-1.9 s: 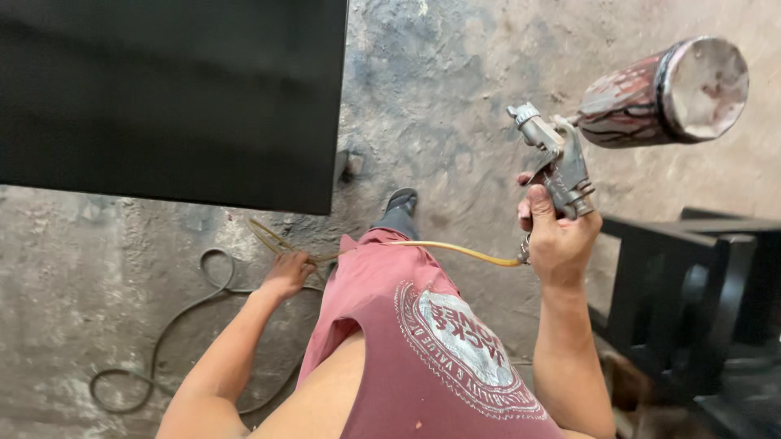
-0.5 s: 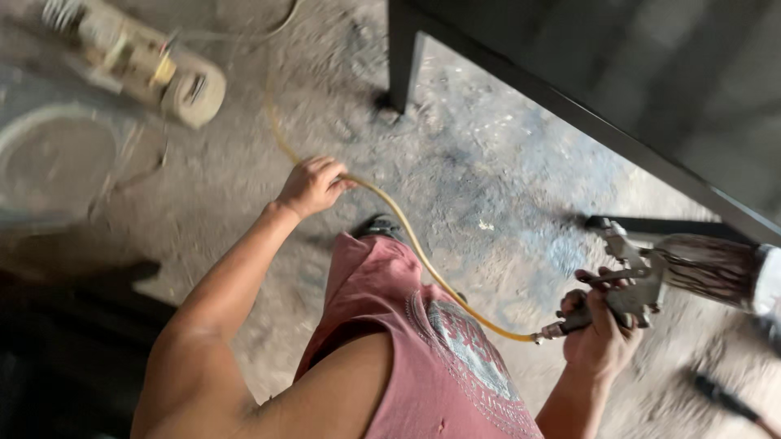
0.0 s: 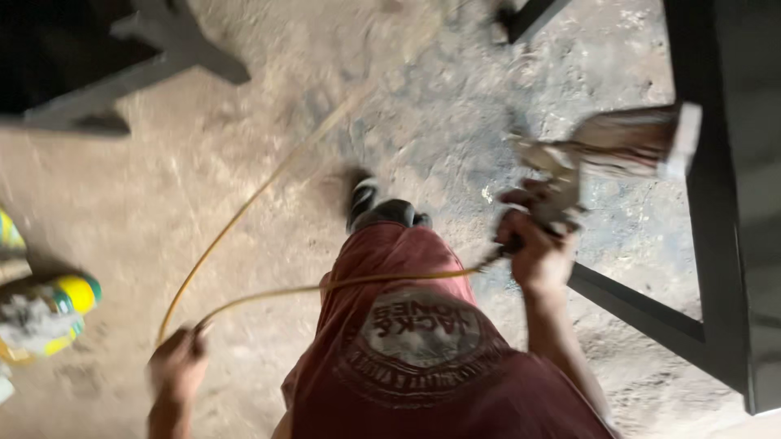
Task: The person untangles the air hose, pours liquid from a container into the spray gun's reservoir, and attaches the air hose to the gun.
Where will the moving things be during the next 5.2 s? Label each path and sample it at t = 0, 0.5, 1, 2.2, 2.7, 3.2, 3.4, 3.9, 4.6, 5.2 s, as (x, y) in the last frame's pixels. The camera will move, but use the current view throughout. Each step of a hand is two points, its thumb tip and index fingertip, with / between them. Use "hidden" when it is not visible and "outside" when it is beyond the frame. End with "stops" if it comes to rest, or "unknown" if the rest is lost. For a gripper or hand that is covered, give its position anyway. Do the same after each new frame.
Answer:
metal spray gun with paint cup: (560, 180) (364, 348) (512, 347) (535, 135) (522, 86) (526, 80) (528, 72) (507, 47) (502, 74) (503, 73)
long yellow and grey air hose: (293, 290) outside (353, 351) (452, 177) (438, 35) (305, 50) (339, 135) (393, 55) stops
round metal paint cup lid: (683, 140) (404, 298) (615, 345) (594, 117) (565, 54) (569, 50) (572, 43) (547, 12) (540, 55) (541, 61)
left hand: (204, 329)/(201, 333) outside (296, 366)/(288, 374) (450, 157)/(455, 136) (424, 55)/(425, 33) (327, 95)/(323, 91) (313, 136)/(307, 136) (490, 93)/(494, 72) (506, 92)/(496, 97) (503, 90)/(494, 98)
right hand: (517, 219)/(521, 189) (358, 373)/(343, 369) (493, 370)/(495, 348) (515, 150)/(513, 154) (512, 98)/(508, 90) (510, 95)/(506, 91) (515, 86)/(513, 82) (500, 59)/(505, 57) (517, 62)/(557, 49) (521, 65)/(556, 56)

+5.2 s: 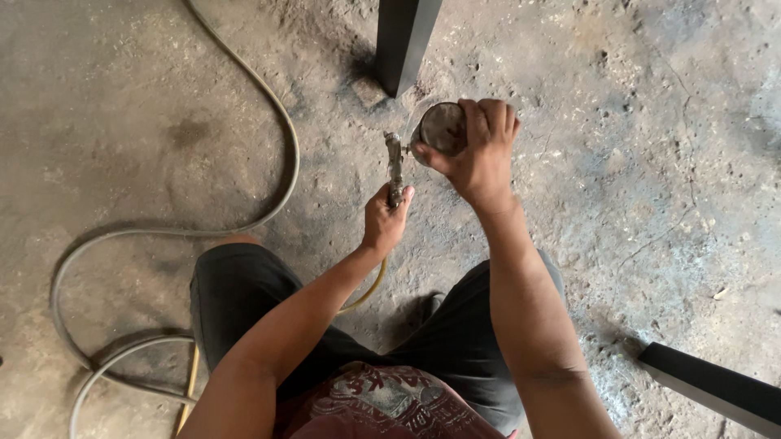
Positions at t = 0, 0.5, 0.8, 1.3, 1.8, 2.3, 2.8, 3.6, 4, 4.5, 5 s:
metal spray gun with paint cup: (395, 163) (393, 160) (392, 160) (388, 154) (391, 132) (457, 108) (527, 84) outside (556, 30) (476, 81) (509, 40)
long yellow and grey air hose: (201, 233) (201, 233) (201, 233) (201, 233) (201, 233) (411, 263) (433, 244) (382, 199) (384, 236) (394, 226) (398, 216)
round metal paint cup lid: (445, 128) (465, 129) (438, 129) (439, 111) (454, 58) (538, 33) (640, 11) outside outside (527, 43) outside
left hand: (411, 189)/(404, 206) (409, 188)/(404, 204) (407, 187)/(400, 202) (410, 185)/(404, 197) (419, 197)/(417, 188) (422, 184)/(431, 177) (473, 172)/(474, 159) (361, 245)/(350, 235) (365, 265)/(348, 252) (382, 212)/(364, 193) (359, 180)/(351, 166)
right hand: (414, 152)/(467, 106) (441, 149)/(476, 93) (407, 145)/(450, 96) (431, 151)/(483, 70) (379, 180)/(386, 148) (435, 125)/(427, 133) (545, 103)/(496, 118) outside (587, 33)/(533, 59) (490, 79)/(467, 105) (530, 46)/(493, 75)

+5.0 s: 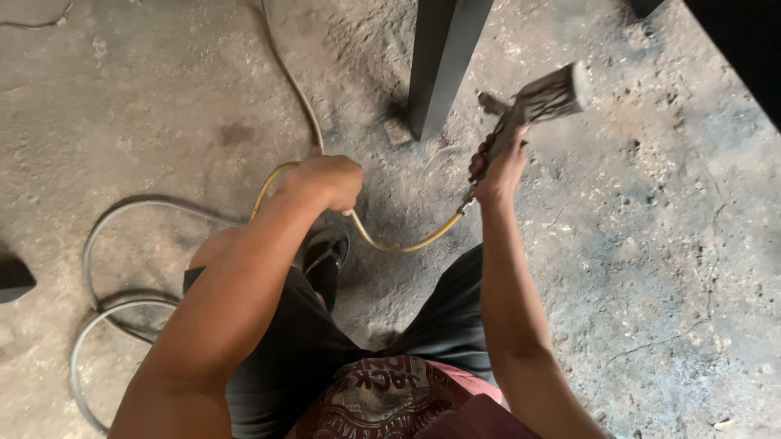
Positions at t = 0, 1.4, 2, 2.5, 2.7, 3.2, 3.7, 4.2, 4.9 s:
metal spray gun with paint cup: (511, 118) (485, 144) (545, 83) (577, 56) (529, 95) (473, 152) (485, 125) (620, 37) (503, 127)
long yellow and grey air hose: (390, 249) (382, 256) (391, 237) (390, 228) (385, 244) (378, 264) (377, 257) (397, 224) (378, 262)
round metal paint cup lid: (578, 87) (539, 125) (647, 39) (624, 55) (616, 61) (522, 139) (554, 97) (561, 100) (573, 104)
right hand: (529, 127)/(493, 145) (498, 150)/(469, 165) (562, 107)/(511, 111) (611, 84)/(537, 81) (555, 119)/(500, 120) (489, 159)/(459, 172) (502, 137)/(467, 148) (667, 67)/(567, 52) (524, 143)/(480, 148)

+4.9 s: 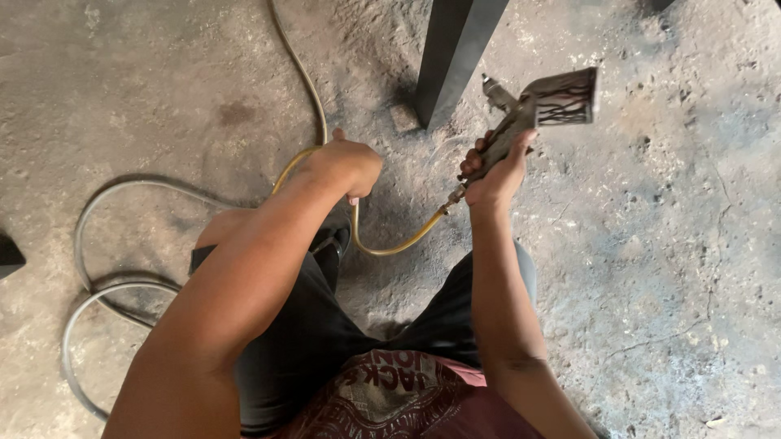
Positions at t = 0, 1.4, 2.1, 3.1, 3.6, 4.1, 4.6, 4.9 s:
metal spray gun with paint cup: (519, 117) outside outside outside outside outside outside outside
long yellow and grey air hose: (381, 252) (484, 376) (475, 403) outside outside (507, 428) outside outside
round metal paint cup lid: (594, 95) outside hidden hidden hidden outside outside outside
left hand: (350, 196)/(349, 189) (505, 323)/(509, 316) (472, 351)/(475, 348) (551, 400)/(561, 399) (537, 402)/(546, 401) (517, 392)/(520, 388) (545, 404)/(547, 400) (573, 436)/(583, 434)
right hand: (540, 135)/(493, 138) outside outside outside outside outside outside outside

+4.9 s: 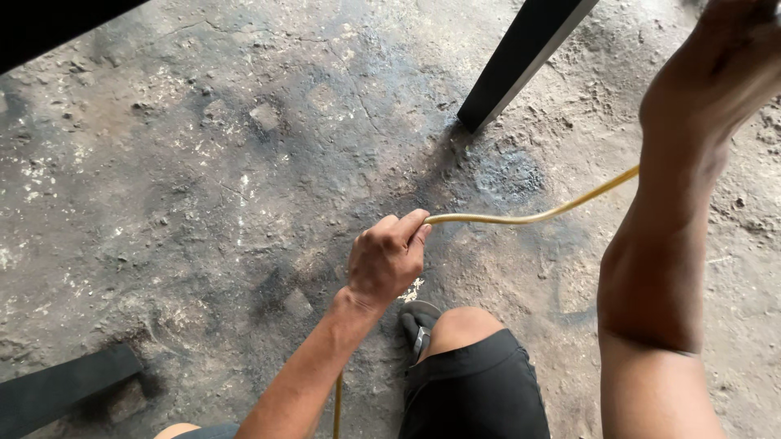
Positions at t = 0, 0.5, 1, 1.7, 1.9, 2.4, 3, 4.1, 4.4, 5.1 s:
metal spray gun with paint cup: (561, 80) (524, 112) (482, 149) (629, 82) (718, 42) (493, 135) (641, 16) outside outside (100, 432)
long yellow and grey air hose: (486, 219) (462, 259) (457, 272) (500, 233) (485, 232) (453, 259) (423, 243) outside outside outside
round metal paint cup lid: (515, 62) (547, 46) (484, 102) (494, 91) (497, 88) (504, 80) hidden hidden hidden outside
left hand: (426, 227)/(424, 214) (422, 249)/(418, 241) (422, 258)/(417, 255) (438, 238)/(436, 228) (431, 239)/(428, 228) (417, 252)/(413, 247) (355, 256)/(354, 247) outside outside outside
right hand: outside (518, 131)/(535, 139) (478, 167)/(497, 175) (763, 35)/(723, 53) (713, 41)/(688, 40) (491, 153)/(507, 160) (628, 50)/(603, 59) outside outside outside/(139, 401)

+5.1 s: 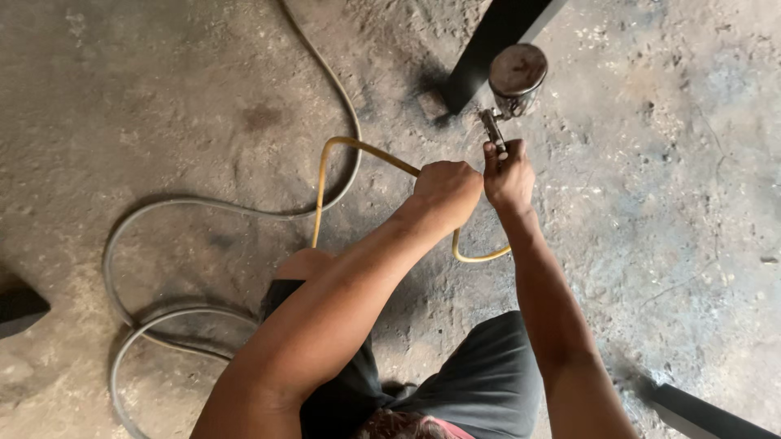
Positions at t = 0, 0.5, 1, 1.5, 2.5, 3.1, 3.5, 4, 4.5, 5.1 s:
metal spray gun with paint cup: (493, 127) (491, 122) outside (621, 1) (539, 42) outside (491, 55) (526, 1) outside outside
long yellow and grey air hose: (372, 150) (379, 146) (387, 136) (385, 139) (376, 133) (372, 136) (360, 140) (362, 107) (384, 120) (456, 155)
round metal paint cup lid: (519, 69) (503, 60) hidden hidden outside outside outside outside outside outside
left hand: (463, 198)/(456, 201) (470, 194)/(464, 197) (486, 167)/(486, 175) (486, 175)/(482, 180) (470, 167)/(463, 176) (476, 157)/(473, 161) (467, 164)/(457, 176) (469, 162)/(468, 148) (497, 170)/(489, 164) (544, 226)/(541, 216)
right hand: (487, 144)/(504, 149) (483, 139)/(505, 143) outside (610, 31)/(632, 41) (534, 69)/(559, 73) outside (479, 73)/(514, 72) (510, 19)/(541, 25) outside outside

